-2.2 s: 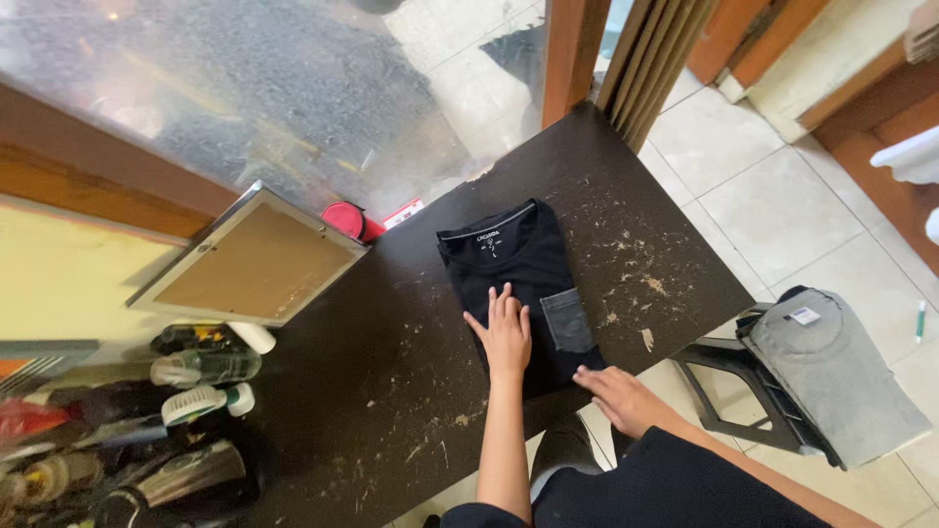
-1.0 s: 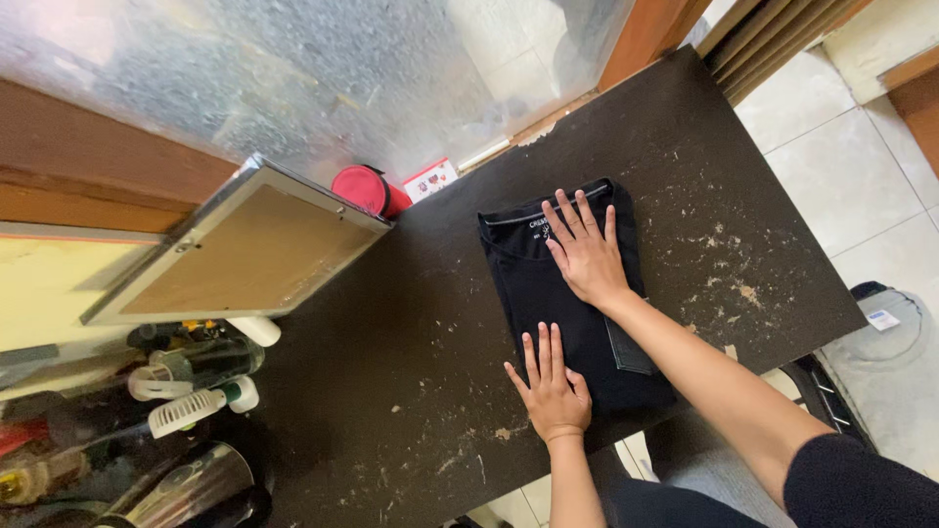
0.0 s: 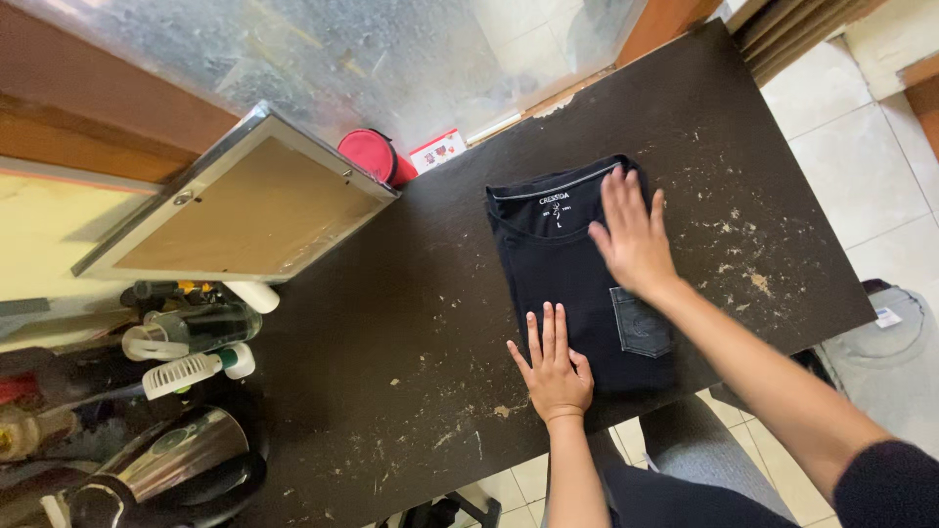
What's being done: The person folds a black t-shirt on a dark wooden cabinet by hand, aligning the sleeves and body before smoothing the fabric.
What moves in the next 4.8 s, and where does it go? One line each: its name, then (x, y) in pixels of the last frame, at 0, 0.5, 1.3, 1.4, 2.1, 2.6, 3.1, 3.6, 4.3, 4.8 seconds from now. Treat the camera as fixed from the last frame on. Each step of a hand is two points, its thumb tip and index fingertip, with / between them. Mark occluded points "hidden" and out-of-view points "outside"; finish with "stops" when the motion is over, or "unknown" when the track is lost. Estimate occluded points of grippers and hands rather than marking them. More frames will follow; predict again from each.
black t-shirt with grey pocket: (581, 279) (581, 279) (581, 279) (581, 279) (581, 279) (581, 279) (563, 280) (518, 335) (587, 258) (570, 252)
left hand: (570, 353)/(555, 306) (576, 353)/(558, 305) (571, 353)/(553, 306) (569, 353)/(552, 306) (566, 354)/(550, 308) (547, 388)/(523, 350) (545, 345)/(541, 366) (376, 354)/(433, 351) (487, 316)/(499, 306) (584, 344)/(568, 308)
right hand: (590, 229)/(610, 178) (530, 272)/(507, 240) (586, 282)/(584, 238) (588, 246)/(591, 201) (610, 361)/(602, 317) (638, 405)/(615, 364) (618, 397)/(605, 352) (538, 334)/(515, 290) (745, 240)/(741, 228) (622, 226)/(608, 193)

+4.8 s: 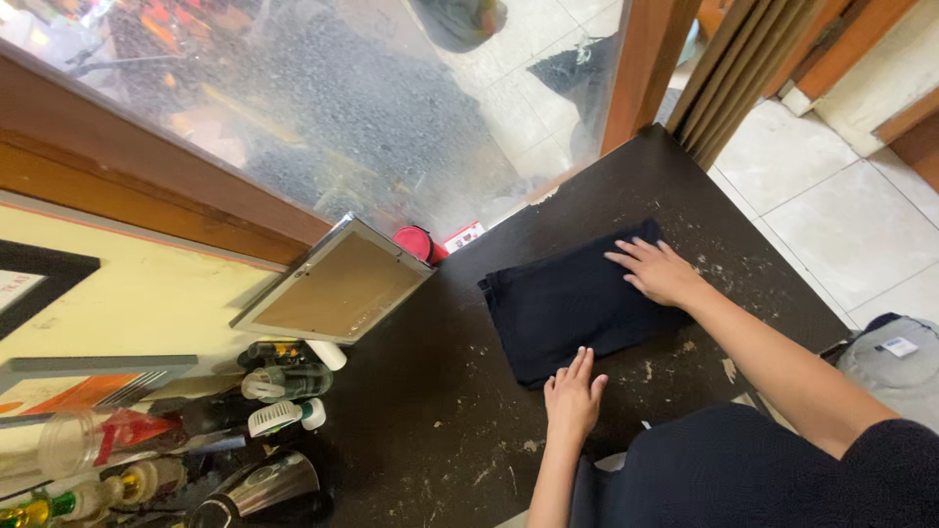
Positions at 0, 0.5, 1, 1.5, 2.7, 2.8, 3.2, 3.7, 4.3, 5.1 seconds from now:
left hand: (606, 380)/(589, 351) (534, 310)/(526, 296) (559, 330)/(544, 304) (557, 337)/(544, 303) (555, 335)/(541, 301) (555, 336)/(541, 301) (556, 332)/(539, 299) (557, 330)/(539, 296) (555, 332)/(537, 297) (551, 334)/(532, 301)
right hand: (626, 279)/(610, 254) (647, 361)/(637, 339) (645, 357)/(628, 341) (579, 334)/(562, 304) (571, 259)/(571, 222) (567, 234)/(569, 198) (567, 281)/(554, 249) (509, 258)/(490, 234) (576, 315)/(561, 285) (570, 265)/(564, 231)

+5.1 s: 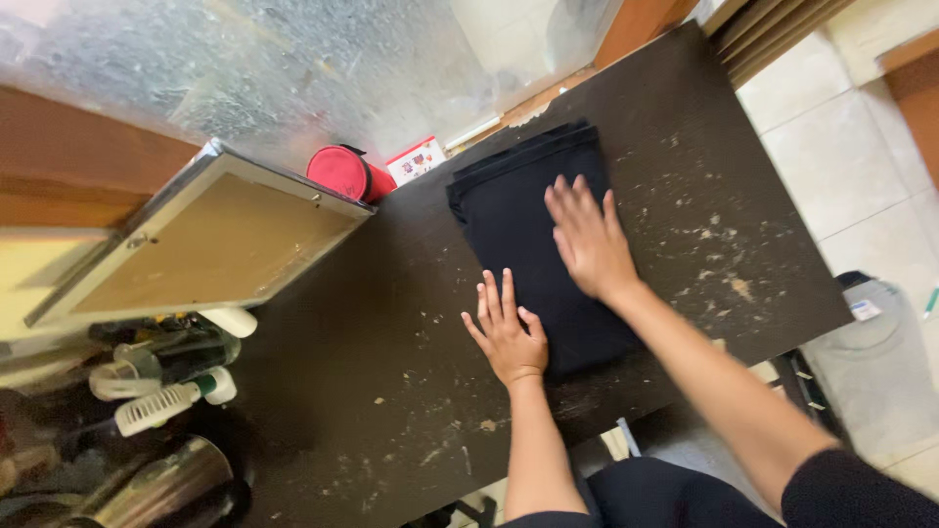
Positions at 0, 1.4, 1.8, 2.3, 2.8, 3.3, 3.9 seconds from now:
black t-shirt with grey pocket: (552, 249) (559, 267) (587, 283) (617, 355) (662, 300) (662, 295) (622, 256)
left hand: (522, 310)/(504, 270) (545, 347)/(535, 358) (596, 336)/(612, 337) (474, 483)/(500, 437) (612, 378)/(613, 362) (744, 344)/(709, 309) (607, 323)/(576, 296)
right hand: (556, 231)/(553, 187) (635, 409)/(615, 350) (679, 363)/(652, 334) (687, 317)/(654, 280) (795, 217)/(782, 206) (715, 225)/(681, 203) (733, 343)/(714, 320)

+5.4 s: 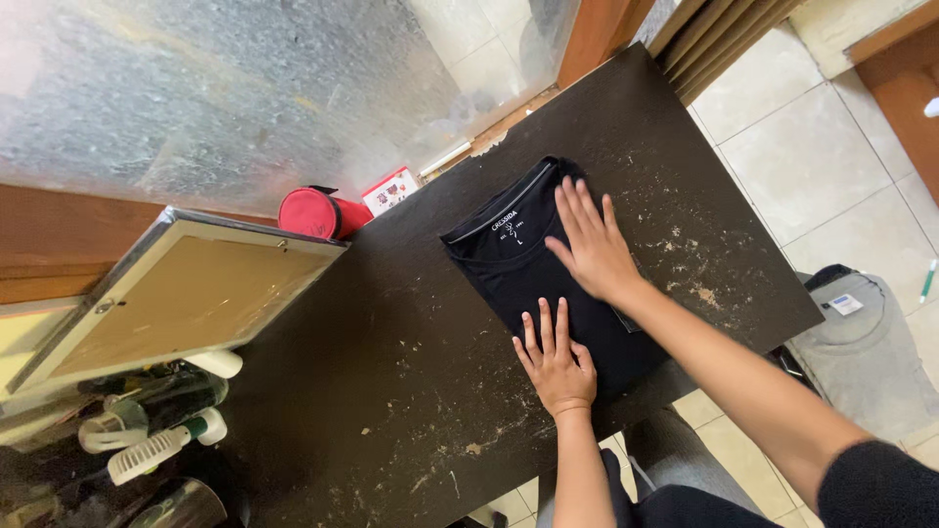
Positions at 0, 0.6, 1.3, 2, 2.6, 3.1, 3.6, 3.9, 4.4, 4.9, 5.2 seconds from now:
black t-shirt with grey pocket: (553, 276) (553, 276) (553, 276) (553, 276) (553, 276) (571, 275) (598, 293) (608, 310) (746, 385) (889, 438) (920, 450)
left hand: (572, 344)/(561, 300) (570, 342)/(558, 299) (569, 341)/(558, 297) (569, 342)/(559, 300) (569, 367)/(569, 331) (569, 361)/(546, 357) (642, 387)/(627, 397) (619, 369)/(617, 374) (670, 364)/(648, 368) (885, 405)/(859, 397) (932, 411)/(907, 411)
right hand: (546, 241)/(564, 185) (560, 290)/(562, 242) (598, 339)/(595, 293) (578, 275)/(587, 228) (670, 388)/(664, 346) (680, 365)/(674, 347) (697, 359)/(665, 354) (710, 366)/(705, 341) (915, 479)/(895, 436) outside outside

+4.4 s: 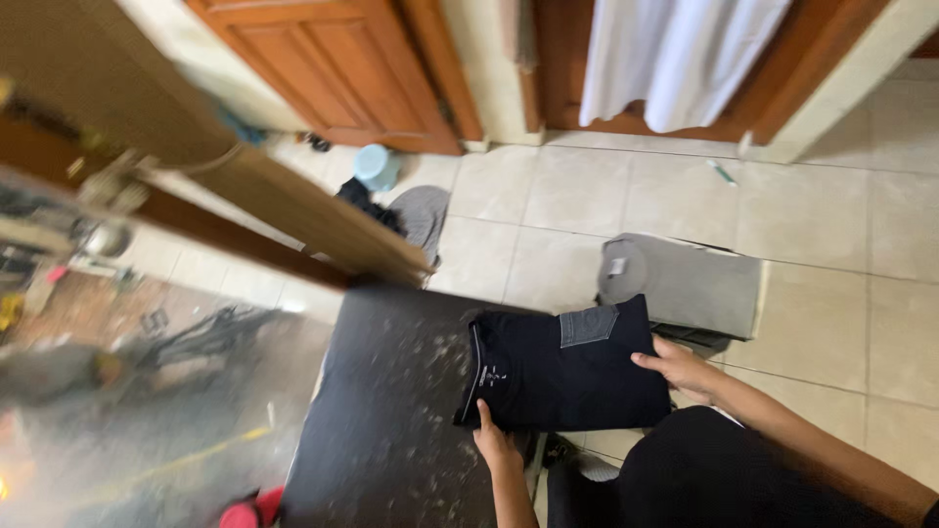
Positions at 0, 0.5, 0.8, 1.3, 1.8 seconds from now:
black t-shirt with grey pocket: (565, 367) (675, 325) (702, 315) (668, 295) (668, 295)
left hand: (479, 400)/(490, 410) (597, 323)/(595, 326) (627, 303)/(626, 312) (596, 337)/(582, 337) (554, 343)/(550, 337)
right hand: (633, 355)/(629, 333) (771, 337)/(770, 327) (798, 327)/(791, 318) (833, 329)/(843, 327) (725, 245)/(723, 238)

